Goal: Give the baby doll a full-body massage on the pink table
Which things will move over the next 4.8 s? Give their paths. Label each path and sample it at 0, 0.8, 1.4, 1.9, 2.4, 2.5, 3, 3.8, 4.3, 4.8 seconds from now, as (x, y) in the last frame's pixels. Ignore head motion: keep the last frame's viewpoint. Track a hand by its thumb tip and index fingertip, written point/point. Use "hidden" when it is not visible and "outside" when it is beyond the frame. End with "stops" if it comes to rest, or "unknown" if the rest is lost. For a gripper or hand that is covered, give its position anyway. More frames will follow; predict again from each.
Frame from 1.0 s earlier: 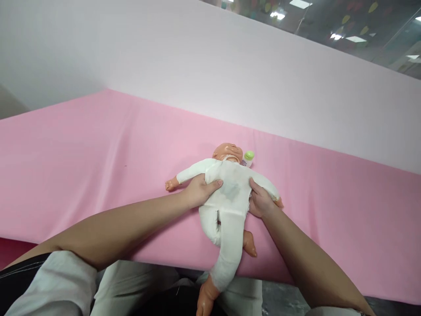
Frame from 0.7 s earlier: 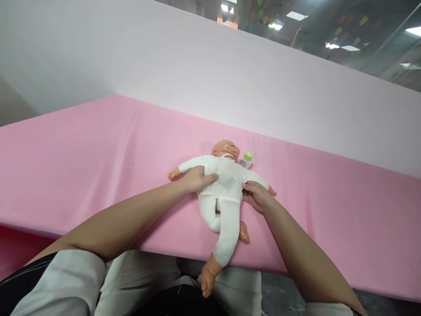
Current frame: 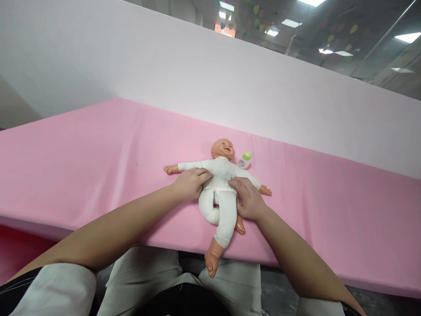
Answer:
left hand: (203, 183)/(214, 176) (212, 189)/(219, 182) (200, 192)/(216, 192) (199, 183)/(211, 184) (207, 182)/(214, 180) (207, 182)/(214, 180) (219, 146)/(215, 140) (223, 145)/(218, 139) (218, 142)/(218, 139) (221, 146)/(217, 140)
right hand: (235, 198)/(227, 182) (231, 195)/(226, 178) (226, 201)/(225, 178) (233, 199)/(223, 178) (237, 197)/(225, 179) (237, 195)/(226, 179) (229, 159)/(230, 149) (225, 145)/(229, 143) (230, 145)/(229, 141) (225, 146)/(229, 142)

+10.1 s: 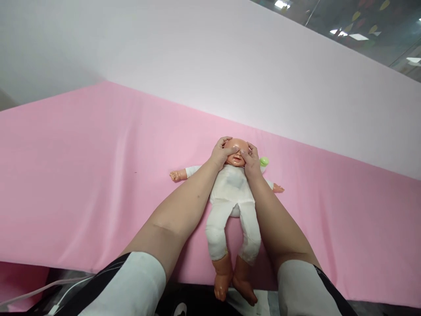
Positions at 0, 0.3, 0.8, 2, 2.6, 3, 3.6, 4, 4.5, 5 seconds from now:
left hand: (238, 150)/(231, 139) (239, 148)/(233, 140) (232, 147)/(230, 140) (230, 159)/(222, 145) (225, 153)/(220, 144) (233, 158)/(225, 144) (232, 156)/(227, 144) (231, 151)/(228, 145) (235, 158)/(229, 147) (227, 149)/(227, 145)
right hand: (242, 150)/(246, 143) (243, 149)/(247, 144) (246, 149)/(245, 144) (231, 160)/(240, 146) (243, 155)/(241, 147) (232, 159)/(241, 148) (242, 157)/(246, 150) (245, 156)/(247, 149) (237, 159)/(246, 149) (248, 155)/(246, 150)

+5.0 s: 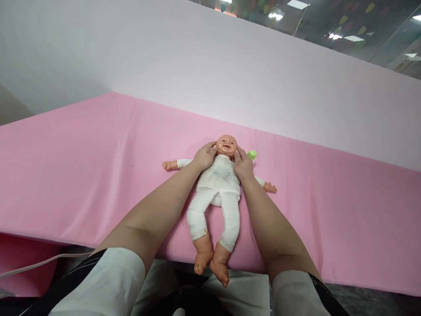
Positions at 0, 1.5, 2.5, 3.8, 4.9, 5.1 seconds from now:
left hand: (216, 146)/(218, 142) (225, 154)/(218, 143) (225, 153)/(219, 145) (214, 145)/(218, 146) (248, 145)/(249, 152) (238, 149)/(241, 153)
right hand: (236, 151)/(235, 146) (225, 155)/(235, 146) (227, 153)/(235, 148) (236, 152)/(234, 147) (242, 163)/(246, 148) (243, 164)/(247, 148)

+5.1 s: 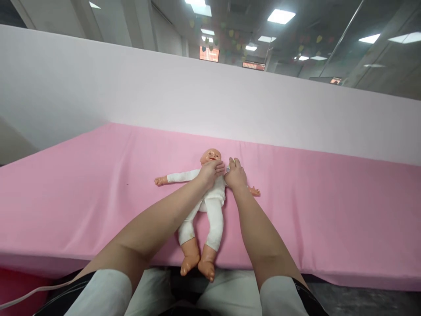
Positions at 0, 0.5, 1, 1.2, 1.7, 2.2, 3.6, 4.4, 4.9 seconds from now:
left hand: (220, 160)/(224, 163) (198, 163)/(213, 166) (190, 161)/(210, 162) (194, 162)/(215, 165) (183, 158)/(203, 160) (186, 162)/(210, 164) (191, 162)/(212, 164) (189, 160)/(211, 163) (204, 173)/(205, 169)
right hand: (229, 172)/(231, 158) (190, 206)/(193, 175) (185, 218)/(183, 186) (187, 213)/(188, 180) (189, 206)/(191, 181) (186, 211)/(190, 180) (189, 205)/(195, 175) (185, 212)/(190, 179) (211, 188)/(207, 182)

